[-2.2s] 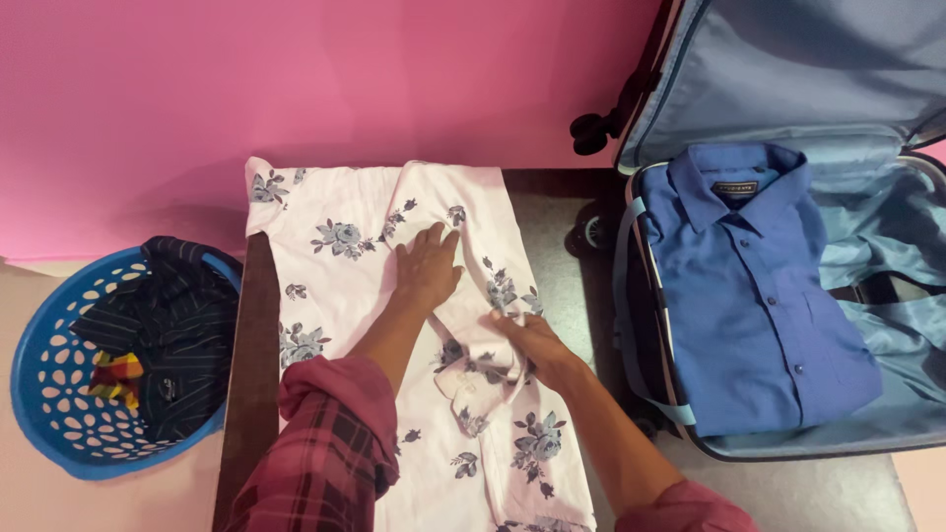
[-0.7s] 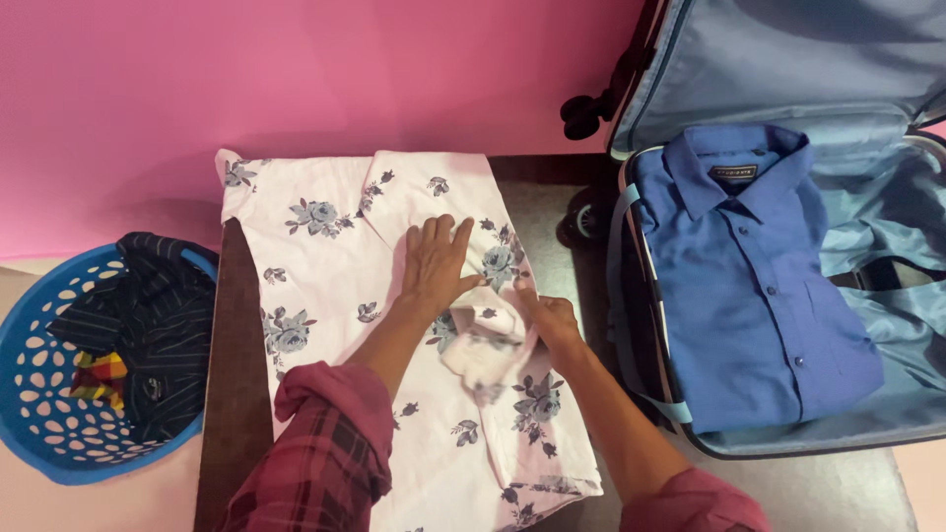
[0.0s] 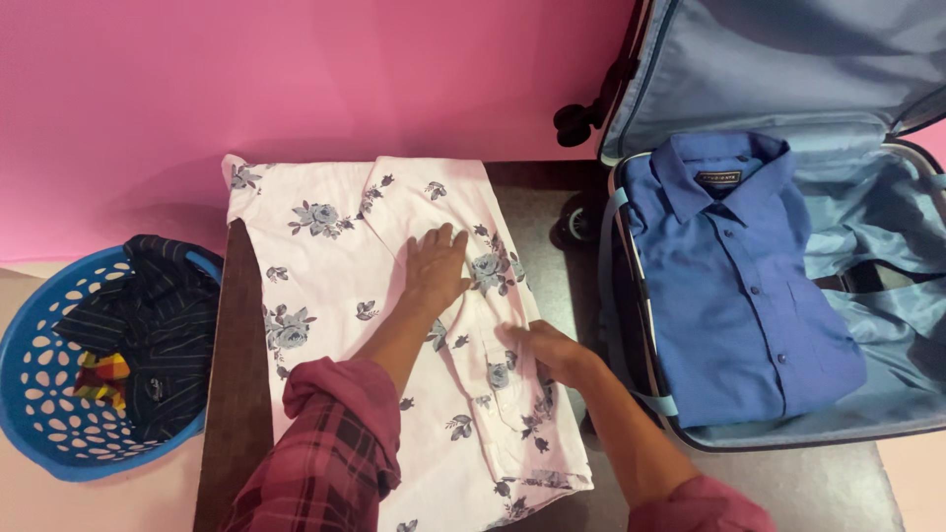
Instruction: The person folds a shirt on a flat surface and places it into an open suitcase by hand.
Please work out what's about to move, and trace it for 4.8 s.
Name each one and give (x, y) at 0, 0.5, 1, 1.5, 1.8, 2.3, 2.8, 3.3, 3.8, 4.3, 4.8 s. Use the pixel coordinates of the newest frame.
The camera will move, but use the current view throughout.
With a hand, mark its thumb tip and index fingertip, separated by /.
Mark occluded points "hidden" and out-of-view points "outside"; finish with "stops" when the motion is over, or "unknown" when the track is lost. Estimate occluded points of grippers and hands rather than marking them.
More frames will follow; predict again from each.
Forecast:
white floral shirt: (411, 340) (410, 338) (408, 338) (412, 341) (408, 342) (403, 339) (399, 338) (399, 326) (400, 318) (395, 303) (405, 309)
left hand: (468, 286)/(463, 230) (479, 287)/(483, 240) (491, 305)/(484, 245) (487, 311)/(482, 244) (479, 300)/(479, 244) (489, 288)/(477, 237) (467, 281)/(451, 233) (473, 292)/(460, 254) (445, 272)/(430, 220) (443, 241)/(418, 197) (467, 284)/(444, 239)
right hand: (503, 328)/(512, 346) (541, 299)/(552, 311) (518, 316)/(532, 339) (507, 350)/(514, 359) (513, 330)/(531, 332) (470, 341)/(506, 293) (473, 297)/(484, 257) (475, 317)/(495, 280) (443, 265)/(465, 227) (445, 230)/(460, 196) (467, 273)/(484, 241)

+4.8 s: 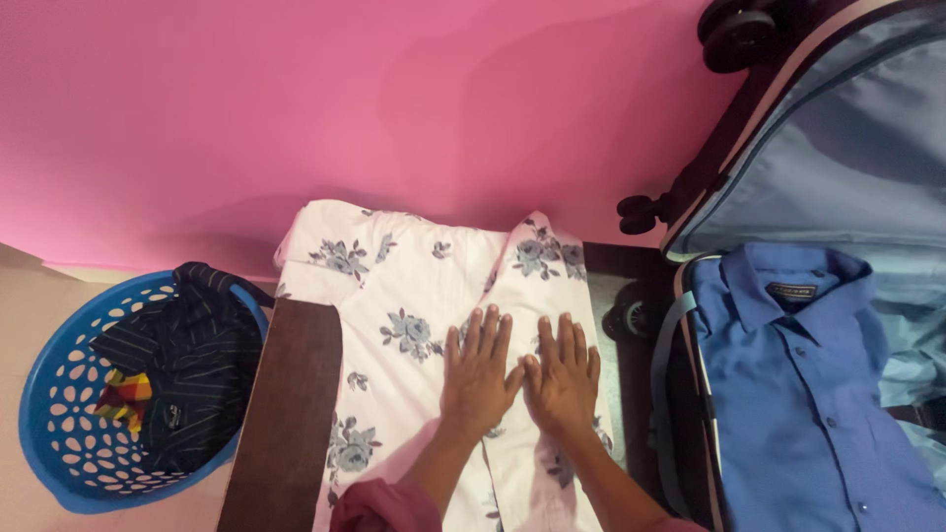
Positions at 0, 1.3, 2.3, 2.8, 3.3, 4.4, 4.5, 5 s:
white floral shirt: (455, 384) (462, 382) (462, 368) (464, 380) (466, 392) (461, 366) (459, 369) (474, 373)
left hand: (523, 367)/(505, 316) (515, 364)/(482, 309) (530, 367)/(520, 320) (531, 381)/(520, 333) (473, 347)/(452, 305) (392, 275)/(380, 264) (401, 281)/(389, 269) (346, 326)/(332, 303)
right hand: (525, 356)/(545, 321) (519, 297)/(538, 257) (532, 328)/(549, 294) (533, 343)/(550, 308) (527, 331)/(538, 295) (478, 319)/(491, 281) (469, 305)/(469, 254) (452, 279)/(451, 273)

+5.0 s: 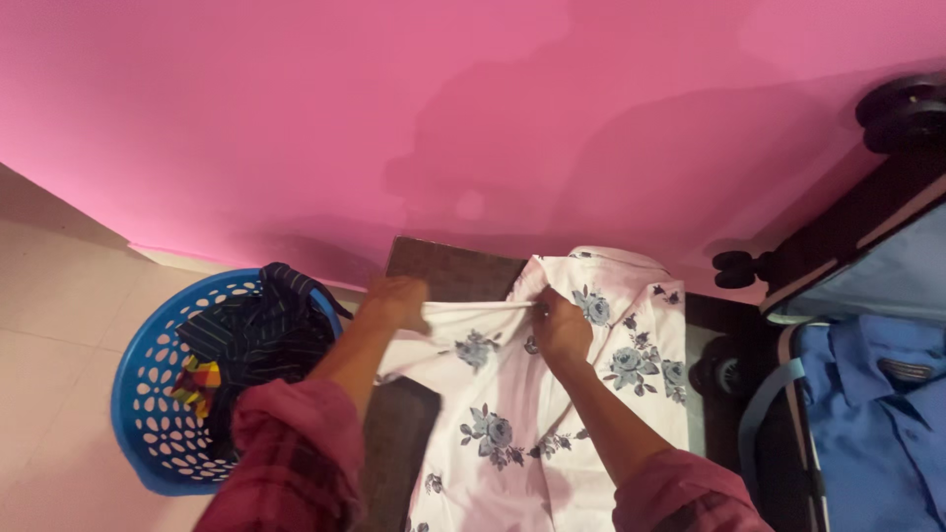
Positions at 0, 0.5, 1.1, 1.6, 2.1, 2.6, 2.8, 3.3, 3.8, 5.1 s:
white floral shirt: (544, 402) (554, 417) (574, 444) (590, 462) (598, 454) (584, 423) (583, 409) (591, 395) (593, 394) (578, 398)
left hand: (424, 335)/(412, 310) (509, 324)/(491, 314) (583, 311)/(562, 304) (624, 347)/(618, 332) (564, 347)/(563, 344) (533, 333)/(520, 311) (530, 323)/(523, 315) (546, 329)/(522, 296) (534, 300)/(523, 300) (526, 276)/(510, 277)
right hand: (532, 304)/(531, 298) (530, 308)/(524, 281) (582, 315)/(582, 300) (640, 319)/(625, 346) (803, 336)/(809, 337) (601, 326)/(603, 310) (568, 324)/(577, 318) (605, 289)/(596, 304) (593, 299)/(604, 307) (568, 315)/(580, 302)

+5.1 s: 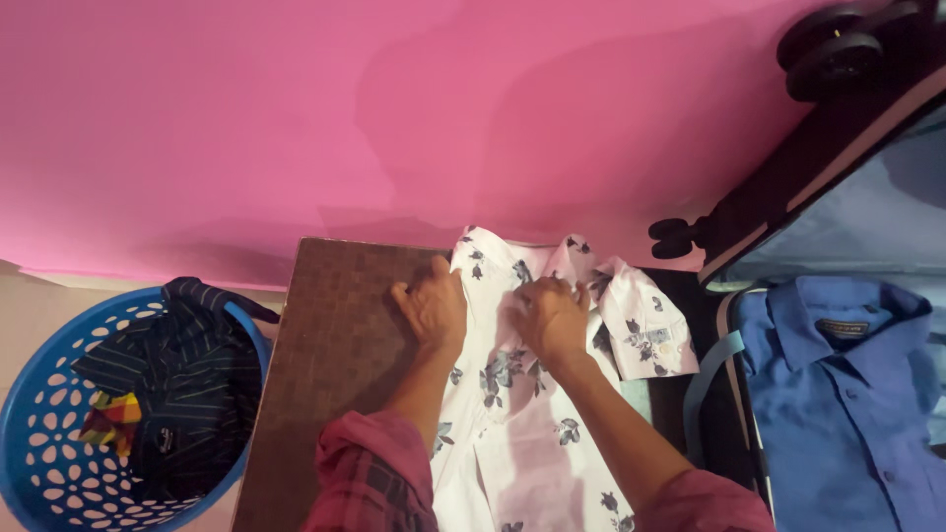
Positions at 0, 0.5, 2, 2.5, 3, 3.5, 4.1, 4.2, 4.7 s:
white floral shirt: (525, 392) (512, 406) (526, 423) (514, 426) (520, 429) (520, 426) (505, 425) (503, 427) (500, 431)
left hand: (459, 270)/(442, 273) (475, 323)/(471, 296) (509, 337)/(498, 334) (449, 337)/(435, 315) (454, 322)/(430, 325) (452, 338)/(448, 342) (427, 333)/(416, 336) (427, 332)/(414, 335) (422, 332)/(406, 333)
right hand: (505, 307)/(517, 292) (490, 354)/(498, 338) (499, 376)/(498, 357) (462, 358)/(471, 366) (458, 360)/(452, 365) (476, 354)/(464, 358) (456, 364)/(464, 383) (458, 365)/(467, 381) (446, 412)/(456, 416)

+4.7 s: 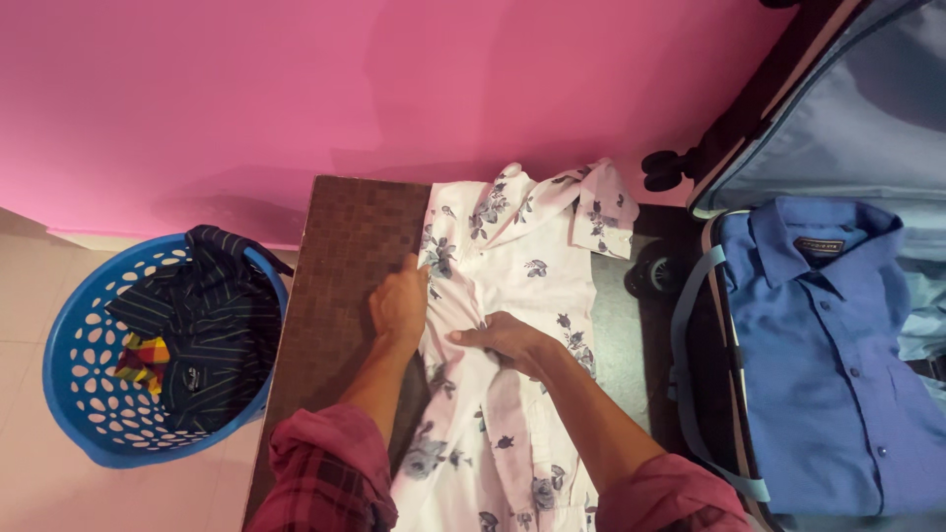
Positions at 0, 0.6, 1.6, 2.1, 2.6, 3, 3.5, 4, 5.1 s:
white floral shirt: (503, 355) (500, 351) (510, 340) (507, 326) (508, 323) (506, 326) (506, 333) (501, 339) (506, 356)
left hand: (428, 267)/(413, 270) (429, 270)/(409, 284) (444, 299)/(436, 269) (441, 289)/(437, 264) (428, 299)/(430, 266) (425, 287)/(416, 260) (416, 285)/(414, 267) (429, 285)/(414, 300) (430, 303)/(415, 318)
right hand: (451, 334)/(462, 342) (484, 315)/(491, 284) (475, 286)/(507, 291) (463, 294)/(464, 311) (485, 303)/(477, 315) (465, 322)/(478, 334) (467, 322)/(457, 338) (462, 326)/(444, 332) (469, 364)/(480, 388)

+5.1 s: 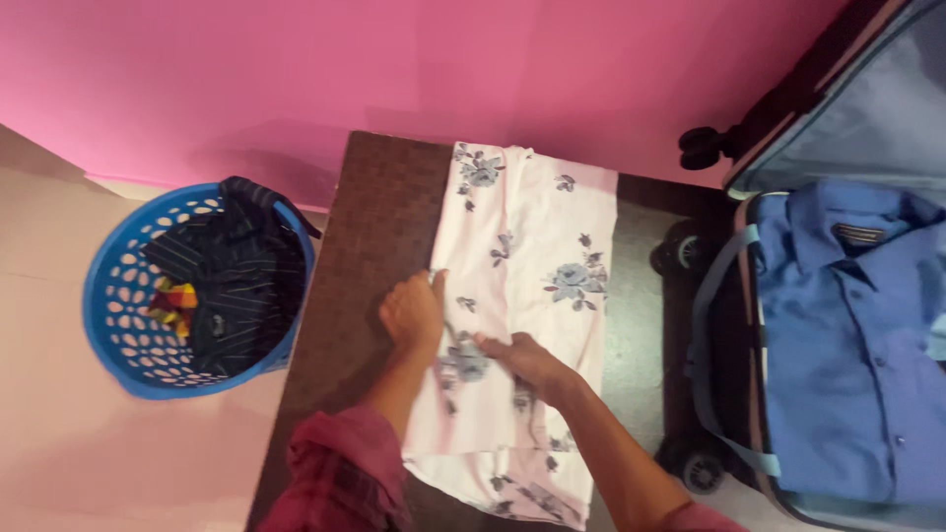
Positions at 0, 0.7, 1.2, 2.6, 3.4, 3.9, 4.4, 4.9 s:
white floral shirt: (514, 328) (513, 329) (512, 318) (519, 330) (531, 312) (528, 306) stops
left hand: (443, 271)/(427, 285) (438, 274)/(427, 295) (438, 285)/(425, 266) (486, 339)/(472, 291) (501, 309)/(492, 261) (503, 267)/(492, 220) (499, 317)/(486, 275) (501, 288)/(486, 244)
right hand: (477, 332)/(486, 357) (501, 322)/(508, 339) (464, 302)/(464, 257) (498, 339)/(511, 299) (509, 320)/(519, 278) (522, 269)/(535, 229) (519, 315)/(534, 284) (520, 294)/(527, 268)

